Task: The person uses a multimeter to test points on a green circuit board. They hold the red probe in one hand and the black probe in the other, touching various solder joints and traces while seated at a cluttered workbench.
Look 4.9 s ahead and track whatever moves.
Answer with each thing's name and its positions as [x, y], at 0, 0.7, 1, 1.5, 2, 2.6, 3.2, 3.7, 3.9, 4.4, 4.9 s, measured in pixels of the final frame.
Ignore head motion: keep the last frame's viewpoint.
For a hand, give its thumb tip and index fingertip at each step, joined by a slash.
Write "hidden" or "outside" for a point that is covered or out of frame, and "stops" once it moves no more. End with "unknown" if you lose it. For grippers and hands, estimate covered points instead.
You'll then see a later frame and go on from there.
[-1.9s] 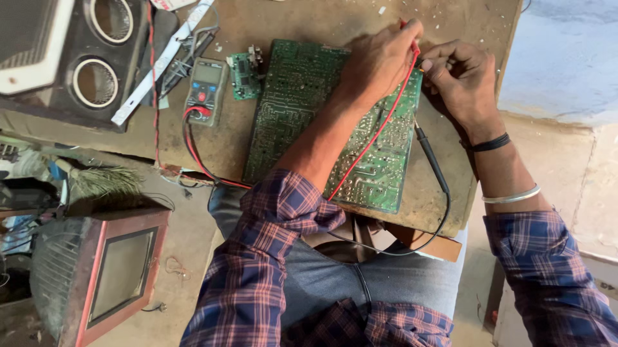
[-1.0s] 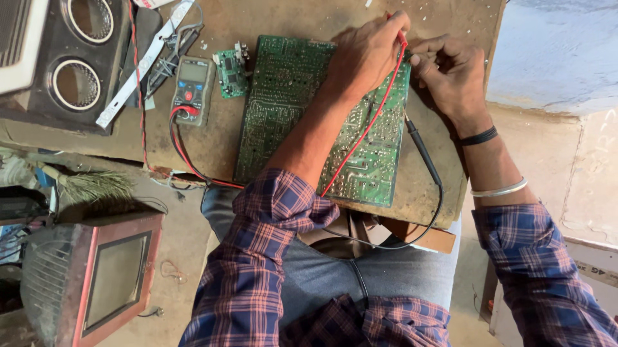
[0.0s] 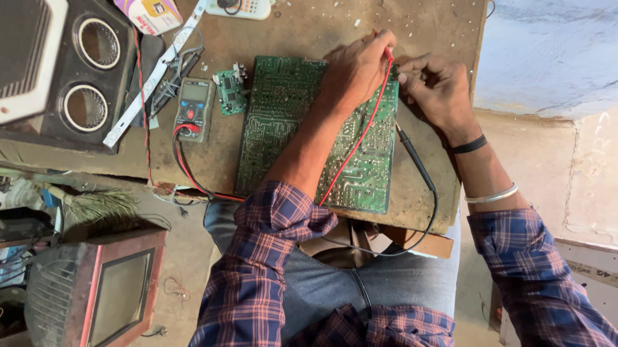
right hand: [401, 76]/[401, 71] [400, 78]/[402, 73] [403, 77]/[403, 73] [401, 72]/[400, 67] [400, 74]/[398, 68] [410, 68]/[406, 62] [441, 63]/[421, 71] [408, 74]/[408, 67] [406, 78]/[402, 75] [407, 75]/[407, 68] [409, 75]/[409, 74]

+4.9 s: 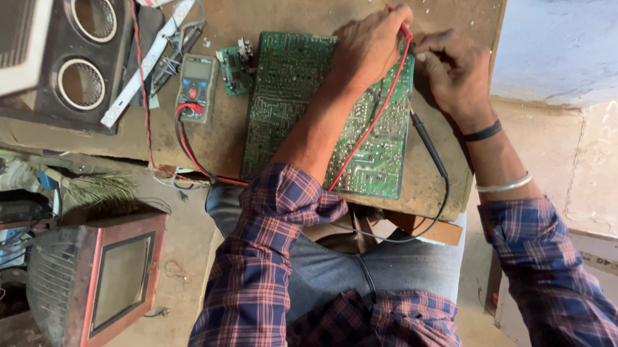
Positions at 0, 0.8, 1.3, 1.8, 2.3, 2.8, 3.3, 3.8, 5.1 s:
right hand: [422, 55]/[422, 54] [422, 62]/[418, 61] [420, 68]/[412, 67] [417, 61]/[410, 62] [422, 62]/[411, 64] [421, 59]/[415, 57] [420, 58]/[416, 54] [421, 58]/[419, 51] [418, 61]/[421, 56]

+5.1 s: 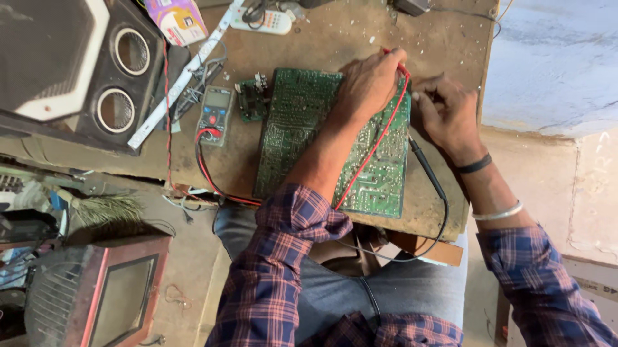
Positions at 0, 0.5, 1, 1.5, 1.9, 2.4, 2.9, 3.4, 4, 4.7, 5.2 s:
red multimeter probe: [401, 67] [401, 67] [401, 69] [396, 82] [406, 71] [401, 78] [398, 78] [397, 72] [397, 73] [402, 79] [396, 68]
left hand: [397, 70]/[400, 61] [396, 69]/[401, 63] [393, 72]/[401, 62] [400, 74]/[403, 66] [412, 68]/[412, 61] [404, 77]/[412, 66] [401, 78]/[406, 68] [406, 70]/[407, 62] [407, 75]/[410, 63] [409, 71]/[410, 61] [391, 69]/[399, 58]
right hand: [418, 94]/[420, 90] [419, 91]/[421, 86] [420, 91]/[421, 86] [419, 105]/[418, 94] [420, 107]/[421, 102] [419, 116]/[421, 108] [418, 111]/[420, 104] [419, 122]/[419, 102] [424, 105]/[424, 94] [424, 111]/[421, 92] [410, 89]/[407, 81]

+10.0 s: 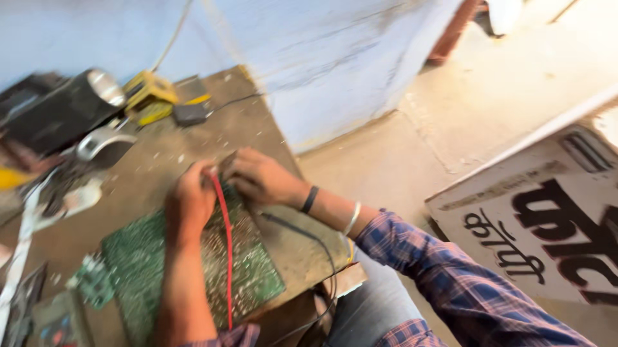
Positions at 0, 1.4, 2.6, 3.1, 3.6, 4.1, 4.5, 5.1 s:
left hand: [213, 171]/[209, 162] [213, 174]/[211, 162] [213, 168]/[211, 159] [213, 168]/[210, 160] [216, 168]/[212, 159] [218, 168]/[214, 161] [223, 164]/[213, 171] [222, 164]/[212, 169]
right hand: [234, 182]/[227, 177] [229, 186]/[223, 178] [229, 178]/[228, 177] [228, 181]/[229, 178] [227, 182]/[229, 179] [235, 185]/[236, 181] [240, 192]/[239, 189] [239, 187]/[238, 184]

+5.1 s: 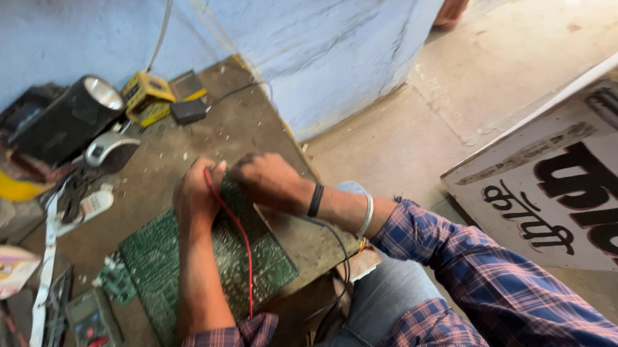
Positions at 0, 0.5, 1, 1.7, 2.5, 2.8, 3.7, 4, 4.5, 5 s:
right hand: [244, 182]/[242, 179] [236, 181]/[238, 178] [241, 177]/[244, 176] [231, 167]/[234, 168] [246, 187]/[248, 184] [248, 193]/[251, 190] [246, 192]/[246, 186] [247, 187]/[246, 183] [236, 188]/[239, 183] [241, 187]/[241, 183]

